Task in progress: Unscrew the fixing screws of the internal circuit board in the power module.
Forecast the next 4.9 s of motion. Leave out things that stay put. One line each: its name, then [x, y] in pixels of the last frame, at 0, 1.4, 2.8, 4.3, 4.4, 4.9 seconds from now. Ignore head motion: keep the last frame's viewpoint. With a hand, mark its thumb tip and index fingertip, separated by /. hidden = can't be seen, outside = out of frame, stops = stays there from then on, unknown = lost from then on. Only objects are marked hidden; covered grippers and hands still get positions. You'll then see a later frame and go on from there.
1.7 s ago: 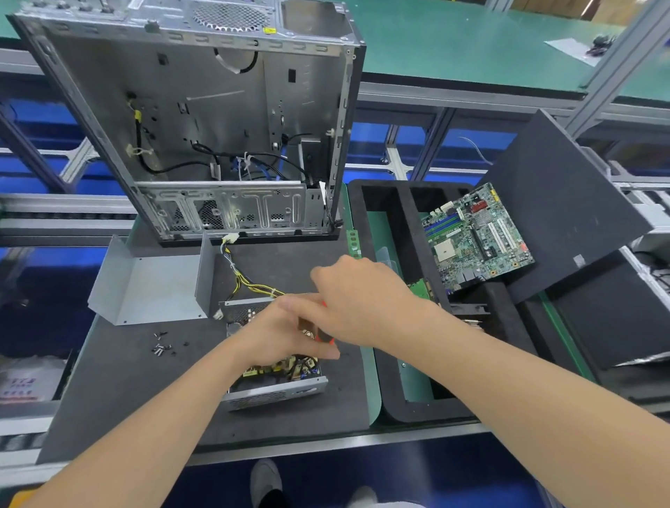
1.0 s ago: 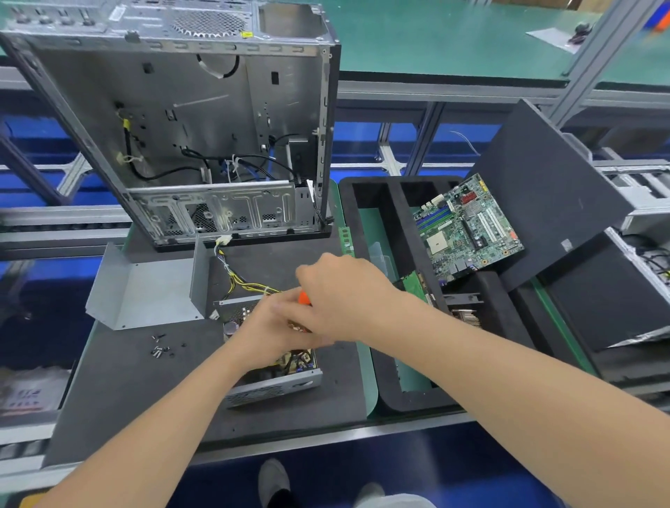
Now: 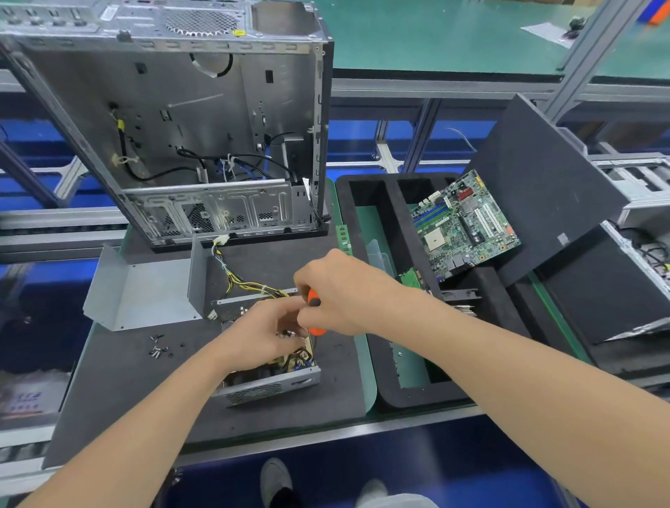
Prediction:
orange and grey screwdriver: [315, 314] [242, 280] [284, 269] [346, 279] stops
left hand: [299, 341]/[314, 330] [184, 376]/[182, 377] [270, 333]/[278, 331] [298, 362]/[301, 370] [307, 353]/[297, 360] [307, 351]/[292, 359]
right hand: [305, 311]/[311, 303] [230, 260]/[250, 261] [276, 263]/[290, 256] [334, 285]/[346, 281] stops

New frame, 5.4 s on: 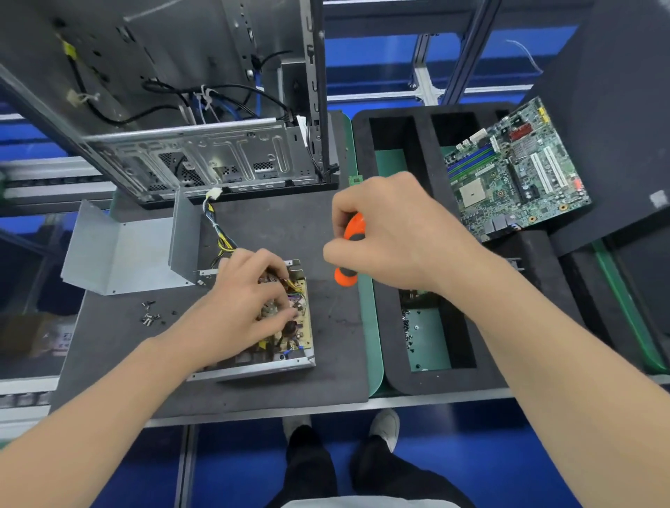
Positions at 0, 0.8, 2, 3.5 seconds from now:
orange and grey screwdriver: [348, 270] [269, 296] stops
left hand: [299, 312]/[279, 316] [241, 320]/[280, 322] [265, 322]/[268, 335] [268, 321]/[274, 333]
right hand: [335, 246]/[351, 246] [249, 306]/[262, 299] [248, 316]/[254, 305] [246, 316]/[251, 306]

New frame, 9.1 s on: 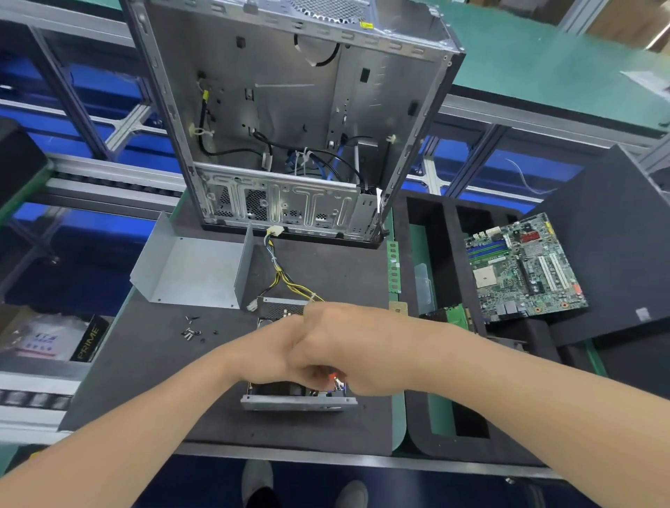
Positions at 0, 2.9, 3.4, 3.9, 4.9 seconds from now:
orange and grey screwdriver: [333, 377] hidden hidden hidden [332, 344]
left hand: [326, 384]/[333, 376] [330, 383]/[327, 365] [330, 385]/[340, 373] [326, 384]/[334, 372] [337, 372]/[341, 355]

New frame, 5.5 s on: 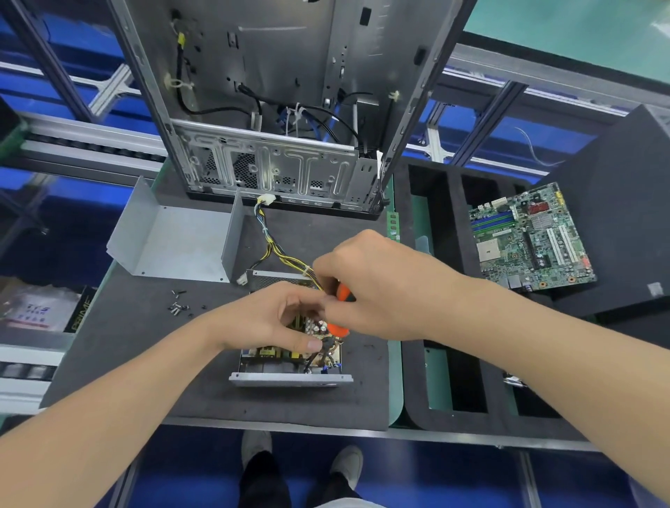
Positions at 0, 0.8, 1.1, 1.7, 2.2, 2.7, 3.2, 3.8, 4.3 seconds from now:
orange and grey screwdriver: [339, 323] [390, 290] [353, 263] [252, 246] [265, 235] [260, 243] [272, 240] stops
left hand: [321, 343]/[343, 323] [337, 349]/[334, 345] [248, 298]/[249, 301] [195, 323]/[190, 312] [258, 296]/[250, 249] [256, 266]/[245, 262] [270, 281]/[252, 265] [276, 280]/[254, 264] [275, 283]/[253, 268]
right hand: [324, 301]/[337, 300] [373, 259]/[396, 264] [343, 232]/[366, 240] [238, 234]/[250, 234] [254, 216]/[273, 210] [272, 303]/[325, 306] [262, 303]/[306, 274] [269, 311]/[307, 287] [268, 301]/[316, 283]

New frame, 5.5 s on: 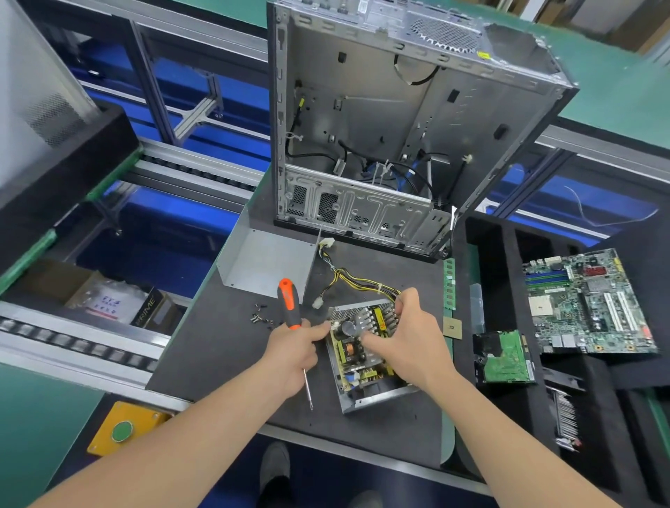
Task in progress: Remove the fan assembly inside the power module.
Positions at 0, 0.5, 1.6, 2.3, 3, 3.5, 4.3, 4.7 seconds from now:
orange and grey screwdriver: [292, 314] [289, 317] [294, 314] [323, 346] [331, 328] [359, 327] [365, 324] [358, 315]
open power supply unit with circuit board and wires: [368, 352] [369, 352] [369, 352] [381, 339] stops
left hand: [331, 329]/[298, 333] [329, 327]/[301, 332] [326, 334]/[304, 334] [377, 379]/[345, 373] [351, 369]/[352, 345] [359, 351]/[362, 337] [365, 342]/[364, 337] [350, 339]/[345, 333]
right hand: [364, 335]/[400, 316] [361, 338]/[398, 319] [364, 337]/[400, 320] [376, 319]/[410, 300] [365, 307]/[405, 294] [387, 316]/[405, 296] [370, 317]/[402, 303] [361, 309]/[402, 300]

